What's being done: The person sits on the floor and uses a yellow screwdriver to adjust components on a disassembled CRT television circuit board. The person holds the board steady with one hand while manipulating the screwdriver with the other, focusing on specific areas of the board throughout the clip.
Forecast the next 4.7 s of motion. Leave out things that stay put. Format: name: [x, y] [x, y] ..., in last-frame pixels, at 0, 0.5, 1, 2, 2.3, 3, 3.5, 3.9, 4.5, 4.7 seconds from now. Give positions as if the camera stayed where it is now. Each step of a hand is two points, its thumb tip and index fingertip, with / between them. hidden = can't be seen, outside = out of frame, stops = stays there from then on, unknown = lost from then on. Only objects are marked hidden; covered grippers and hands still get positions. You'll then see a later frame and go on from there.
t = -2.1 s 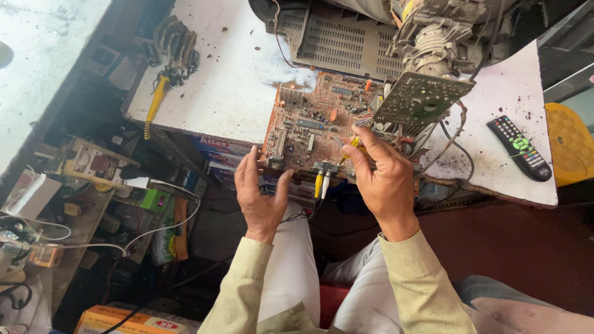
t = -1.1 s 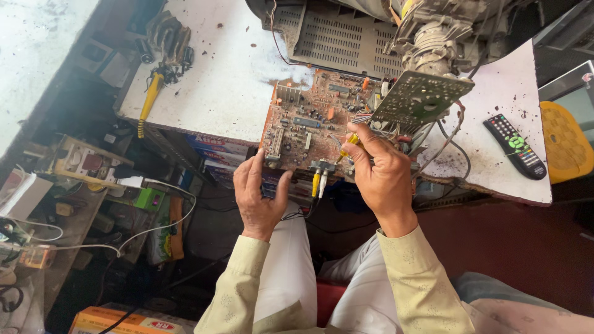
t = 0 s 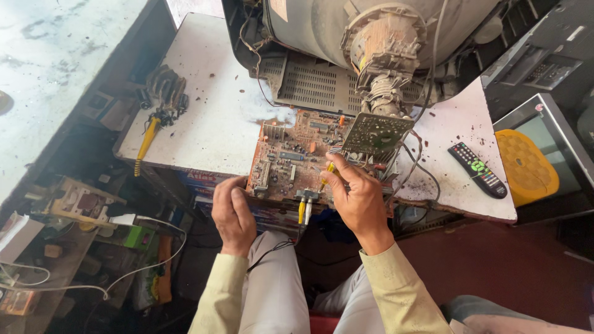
yellow screwdriver: [329, 172] [327, 173] [326, 171] [326, 171] [327, 171] [326, 172] [326, 172] [326, 171] [302, 177] [299, 174]
left hand: [236, 190]/[241, 179] [240, 144]/[253, 149] [243, 146]/[248, 148] [245, 147]/[248, 149] [245, 147]/[249, 149] [245, 147]/[249, 149] [245, 148]/[249, 150] [250, 151]/[252, 150] [252, 156]/[255, 153] [252, 156]/[255, 153]
right hand: [325, 173]/[329, 153] [322, 174]/[329, 155] [320, 173]/[327, 155] [322, 172]/[328, 153] [324, 171]/[326, 153] [321, 173]/[326, 155] [320, 173]/[327, 155] [322, 172]/[331, 154] [303, 177]/[301, 165] [301, 175]/[297, 164]

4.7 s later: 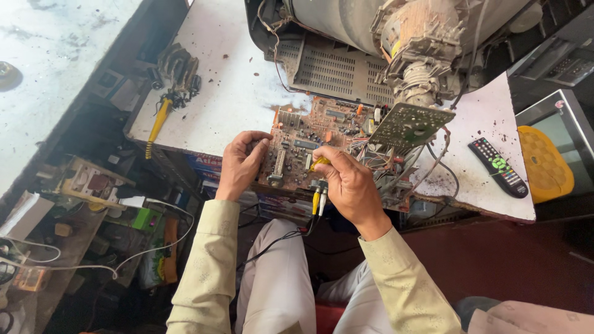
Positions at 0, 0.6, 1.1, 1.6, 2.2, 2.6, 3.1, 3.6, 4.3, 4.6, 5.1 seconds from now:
right hand: [319, 163]/[317, 151] [315, 164]/[310, 146] [311, 155]/[305, 140] [304, 159]/[306, 140] [308, 158]/[302, 143] [303, 161]/[305, 141] [306, 157]/[304, 144] [322, 168]/[301, 150] [309, 156]/[302, 138] [308, 158]/[299, 135] [303, 159]/[308, 140]

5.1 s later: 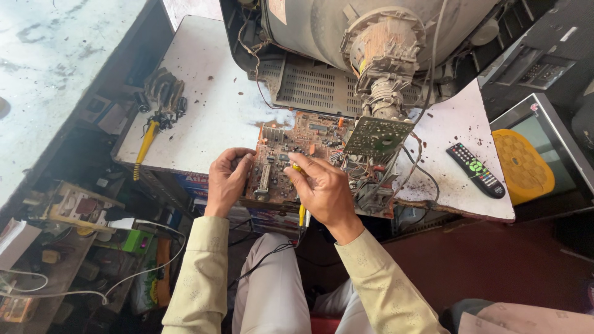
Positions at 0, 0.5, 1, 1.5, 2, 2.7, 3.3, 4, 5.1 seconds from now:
right hand: [286, 172]/[291, 153] [282, 173]/[295, 162] [298, 171]/[284, 162] [288, 168]/[279, 153] [283, 175]/[292, 157] [284, 170]/[292, 157] [304, 177]/[283, 164] [304, 176]/[279, 164] [282, 170]/[295, 158]

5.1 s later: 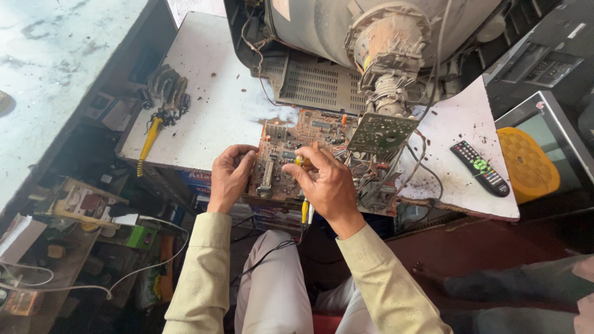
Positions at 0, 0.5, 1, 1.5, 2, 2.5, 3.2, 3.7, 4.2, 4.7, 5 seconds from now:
yellow screwdriver: [299, 162] [307, 165] [323, 168] [325, 167] [331, 178] [331, 184] [363, 206] [296, 302] [307, 289] [328, 240] [327, 182]
right hand: [286, 168]/[299, 156] [299, 169]/[307, 150] [320, 169]/[327, 156] [318, 170]/[327, 156] [332, 180]/[338, 169] [333, 187]/[339, 175] [369, 199]/[375, 186] [291, 306]/[292, 289] [299, 291]/[304, 285] [319, 243]/[322, 228] [323, 185]/[330, 168]

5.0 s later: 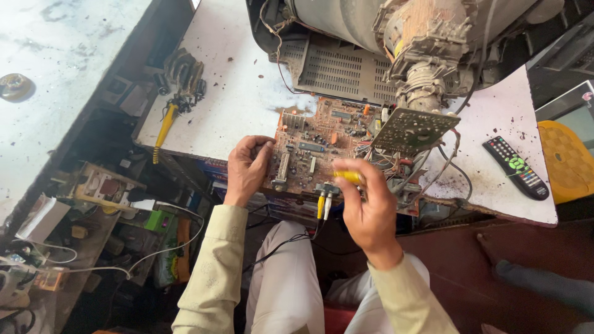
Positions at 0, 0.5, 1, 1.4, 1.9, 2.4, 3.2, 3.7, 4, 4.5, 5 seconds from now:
yellow screwdriver: [345, 175] [320, 137] [327, 136] [328, 128] [315, 143] [329, 232] [322, 263] [339, 225] [337, 209] [353, 232] [373, 241]
orange-brown TV circuit board: [341, 151] [341, 151] [341, 151] [341, 151] [341, 151] [341, 151] [341, 151] [341, 151] [340, 150] [341, 166] [343, 174]
AV cable with yellow and white plugs: [324, 207] [324, 207] [324, 207] [324, 207] [324, 207] [324, 207] [324, 207] [324, 207] [323, 206] [335, 227] [355, 237]
left hand: [270, 143]/[272, 142] [270, 143]/[271, 141] [270, 145]/[271, 143] [269, 147]/[270, 144] [268, 146]/[271, 143] [266, 145]/[270, 142] [267, 143]/[270, 142] [268, 144]/[271, 143] [267, 143]/[271, 142] [270, 146]/[271, 147] [285, 158]/[279, 158]
right hand: [341, 178]/[349, 161] [315, 136]/[317, 122] [322, 136]/[324, 123] [324, 125]/[327, 117] [311, 143]/[314, 130] [321, 230]/[325, 215] [307, 258]/[312, 239] [321, 216]/[331, 222] [322, 200]/[324, 220] [335, 225]/[328, 234] [354, 238]/[354, 247]

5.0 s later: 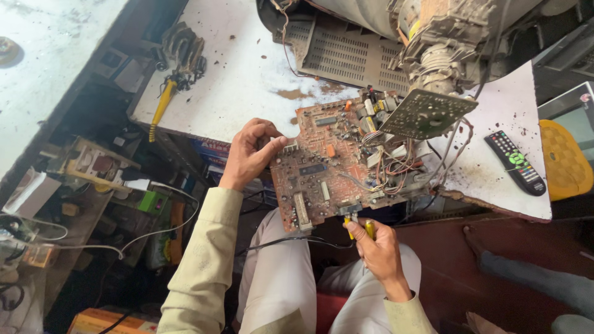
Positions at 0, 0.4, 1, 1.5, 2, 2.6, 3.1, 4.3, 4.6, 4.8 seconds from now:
yellow screwdriver: [369, 229] [370, 226] [370, 226] [386, 211] [309, 170] [298, 173] [299, 170] [293, 173] [294, 171] hidden
left hand: [286, 140]/[278, 139] [283, 139]/[277, 140] [277, 162]/[271, 151] [317, 247]/[289, 188] [314, 241]/[270, 196] [287, 225]/[282, 218] [282, 220]/[281, 223] stops
right hand: [351, 225]/[349, 234] [351, 222]/[350, 228] [349, 222]/[355, 234] [377, 216]/[379, 200] [310, 171]/[310, 155] [292, 182]/[299, 160] [295, 181]/[302, 155] [297, 180]/[291, 158] [292, 179]/[292, 156] [293, 176]/[293, 153]

